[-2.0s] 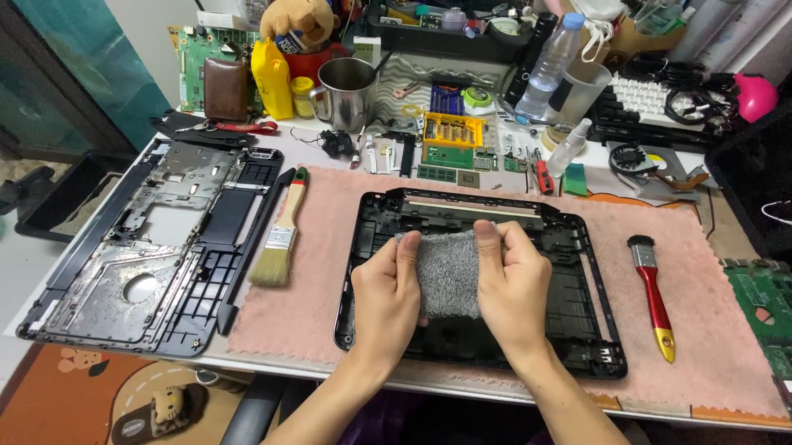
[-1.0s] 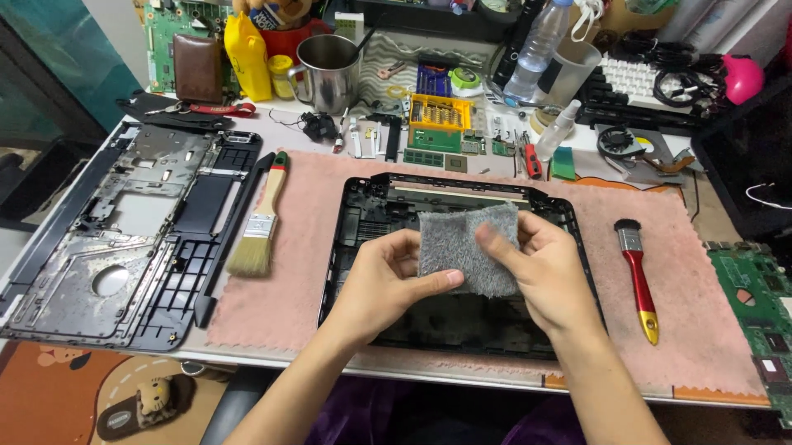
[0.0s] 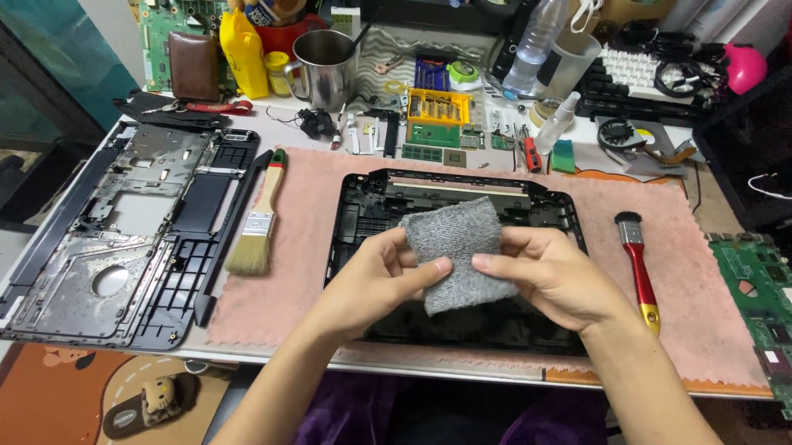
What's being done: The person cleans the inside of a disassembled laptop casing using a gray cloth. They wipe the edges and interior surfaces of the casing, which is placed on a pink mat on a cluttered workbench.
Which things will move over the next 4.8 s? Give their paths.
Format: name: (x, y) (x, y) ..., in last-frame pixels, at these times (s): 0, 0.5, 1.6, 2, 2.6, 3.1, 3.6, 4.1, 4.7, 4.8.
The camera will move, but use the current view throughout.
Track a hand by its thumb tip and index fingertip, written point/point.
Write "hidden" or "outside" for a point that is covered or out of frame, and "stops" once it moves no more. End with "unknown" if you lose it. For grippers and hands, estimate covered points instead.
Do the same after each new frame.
gray cloth: (458, 255) (479, 289) (484, 296) (482, 241) (493, 259) (477, 261) (474, 260) (457, 266) (418, 261) (421, 255)
left hand: (440, 270)/(441, 254) (434, 285)/(452, 279) (437, 306)/(463, 305) (475, 285)/(472, 265) (495, 287)/(480, 245) (482, 280)/(468, 253) (472, 268)/(463, 269) (452, 256)/(453, 260) (406, 248)/(405, 268) (409, 248)/(406, 267)
right hand: (471, 264)/(458, 238) (503, 281)/(487, 272) (523, 305)/(511, 320) (569, 222)/(524, 203) (508, 248)/(484, 241) (494, 256)/(467, 247) (493, 250)/(467, 240) (466, 248)/(458, 245) (428, 257)/(426, 252) (429, 247)/(429, 249)

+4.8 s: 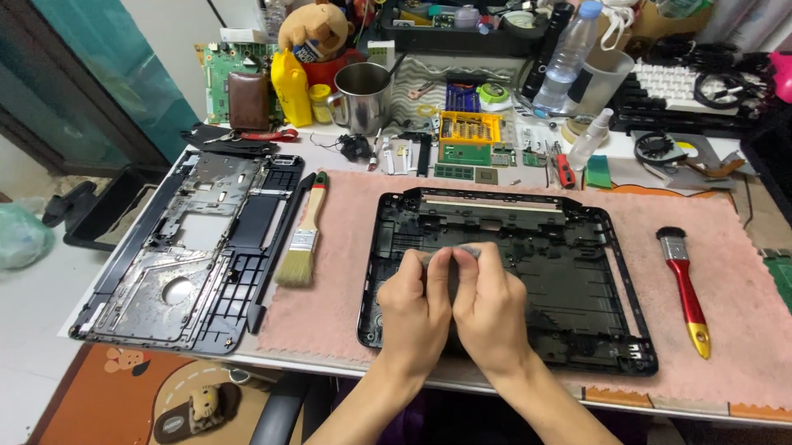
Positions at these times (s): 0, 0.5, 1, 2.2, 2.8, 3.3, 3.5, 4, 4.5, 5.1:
gray cloth: (452, 266) (456, 249) (491, 246) (384, 201) (382, 204) (386, 205) (386, 208) (681, 245) (726, 252) (597, 232)
black laptop bottom casing: (501, 278) (501, 278) (501, 278) (501, 278) (501, 278) (501, 278) (501, 278) (473, 280) (464, 275) (564, 302)
left hand: (440, 258)/(438, 277) (444, 231)/(444, 254) (380, 216)/(394, 220) (369, 227)/(351, 187) (368, 227)/(345, 183) (373, 239)/(343, 185) (373, 243)/(347, 186) (367, 232)/(341, 197) (367, 249)/(364, 213) (429, 246)/(427, 221)
right hand: (460, 257)/(460, 260) (472, 233)/(462, 250) (469, 221)/(473, 244) (389, 212)/(386, 198) (389, 213)/(393, 210) (403, 211)/(397, 207) (401, 215)/(394, 209) (651, 238)/(672, 237) (706, 265)/(719, 259) (576, 225)/(579, 223)

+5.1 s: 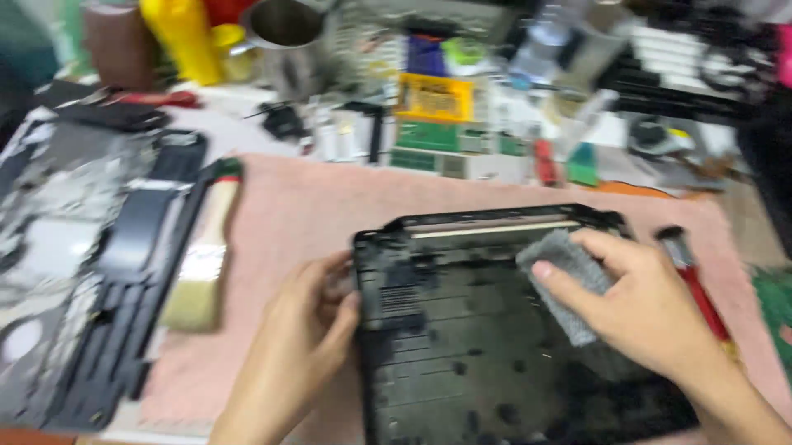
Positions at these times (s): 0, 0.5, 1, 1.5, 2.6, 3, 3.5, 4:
gray cloth: (563, 279) (353, 260) (364, 267) (354, 262) (351, 253) (349, 249) (348, 253) (349, 263)
black laptop bottom casing: (514, 340) (489, 330) (487, 323) (495, 333) (504, 337) stops
left hand: (356, 297)/(354, 256) (322, 299)/(317, 214) (314, 304)/(315, 209) (319, 316)/(309, 209) (331, 318)/(324, 207) stops
right hand: (541, 270)/(542, 263) (349, 268)/(348, 250) (343, 262)/(377, 276) (345, 261)/(368, 279) (339, 253)/(354, 251) (349, 258)/(362, 261) (356, 266)/(359, 255) (355, 258)/(354, 254)

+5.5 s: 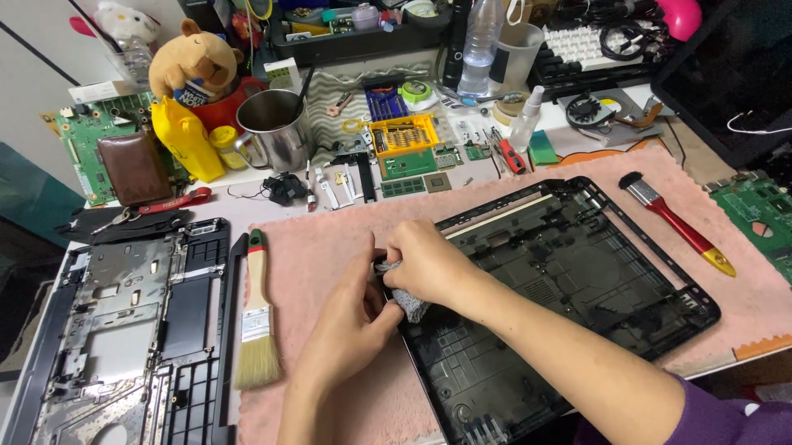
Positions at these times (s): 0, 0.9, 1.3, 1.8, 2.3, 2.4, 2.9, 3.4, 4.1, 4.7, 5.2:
gray cloth: (403, 292) (392, 272) (387, 262) (381, 259) (384, 268) (384, 269) (400, 264) (410, 256) (386, 280) stops
black laptop bottom casing: (540, 303) (543, 300) (541, 303) (541, 303) (541, 306) (541, 305) (541, 302) (534, 287) (541, 289) (545, 299) (549, 301)
left hand: (392, 309)/(369, 232) (393, 310)/(367, 231) (393, 310)/(364, 231) (395, 311)/(364, 229) (392, 310)/(368, 229) (393, 309)/(368, 229) (395, 310)/(366, 229) (396, 308)/(356, 225) (397, 303)/(354, 226) (399, 304)/(358, 232) (397, 304)/(363, 236)
right hand: (398, 277)/(406, 271) (395, 266)/(394, 260) (387, 268)/(388, 252) (399, 267)/(397, 274) (417, 285)/(422, 297) (416, 282)/(422, 295) (406, 263)/(403, 270) (405, 263)/(395, 247) (411, 279)/(397, 280) (408, 275)/(402, 283) (407, 277)/(392, 282)

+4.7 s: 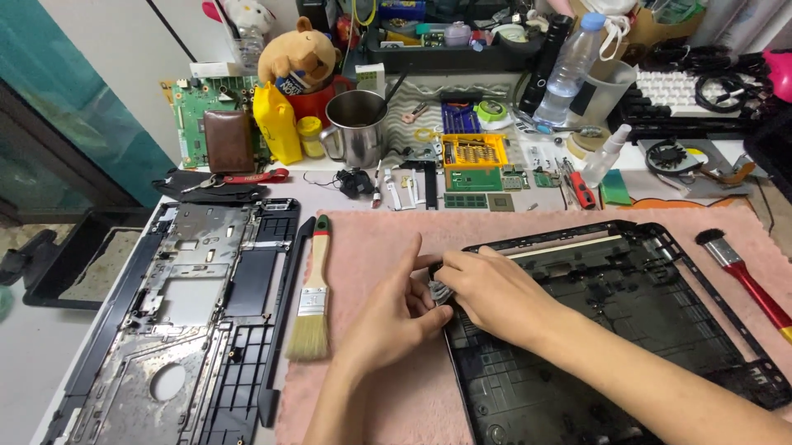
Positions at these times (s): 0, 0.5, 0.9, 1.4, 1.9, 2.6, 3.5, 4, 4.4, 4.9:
gray cloth: (441, 290) (437, 290) (445, 291) (469, 274) (444, 273) (441, 273) (508, 237) (473, 276) (464, 273) (453, 287)
black laptop bottom casing: (604, 340) (607, 343) (606, 341) (584, 349) (587, 340) (593, 343) (580, 339) (577, 346) (567, 346) (563, 344)
left hand: (449, 314)/(420, 236) (448, 313)/(424, 241) (445, 313)/(416, 235) (447, 317)/(401, 235) (448, 316)/(402, 237) (450, 324)/(406, 245) (446, 326)/(411, 241) (430, 309)/(426, 252) (426, 308)/(424, 250) (427, 304)/(421, 247)
right hand: (460, 288)/(452, 294) (459, 290)/(443, 291) (466, 289)/(444, 292) (462, 280)/(457, 272) (431, 275)/(444, 274) (437, 283)/(447, 282) (486, 232)/(494, 221) (464, 283)/(474, 272) (463, 285)/(469, 271) (463, 300)/(452, 283)

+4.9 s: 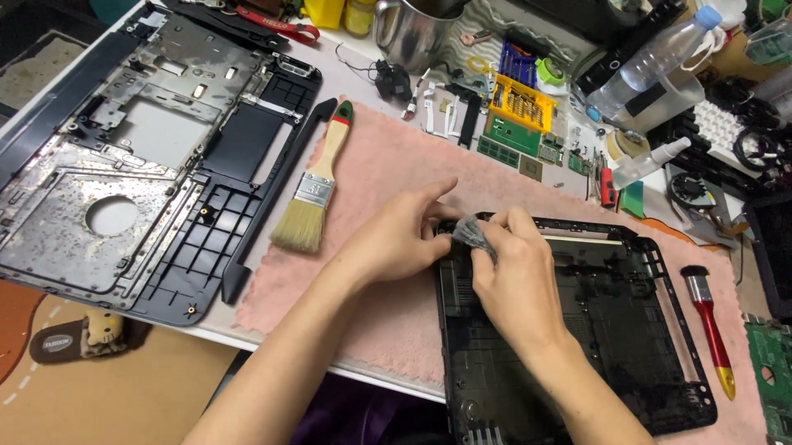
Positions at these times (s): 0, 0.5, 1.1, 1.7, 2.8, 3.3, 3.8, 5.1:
gray cloth: (471, 235) (529, 225) (484, 240) (487, 241) (505, 249) (472, 247) (480, 259) (464, 261)
black laptop bottom casing: (567, 324) (564, 329) (557, 328) (550, 329) (553, 325) (549, 318) (550, 325) (546, 317)
left hand: (441, 241)/(450, 182) (444, 238)/(447, 173) (443, 236)/(444, 176) (443, 238)/(443, 173) (448, 237)/(451, 187) (439, 222)/(447, 228) stops
right hand: (478, 250)/(471, 229) (519, 228)/(517, 211) (472, 238)/(503, 242) (480, 226)/(500, 224) (489, 246)/(499, 235) (474, 262)/(490, 260) (467, 250)/(474, 267) (461, 255)/(440, 252)

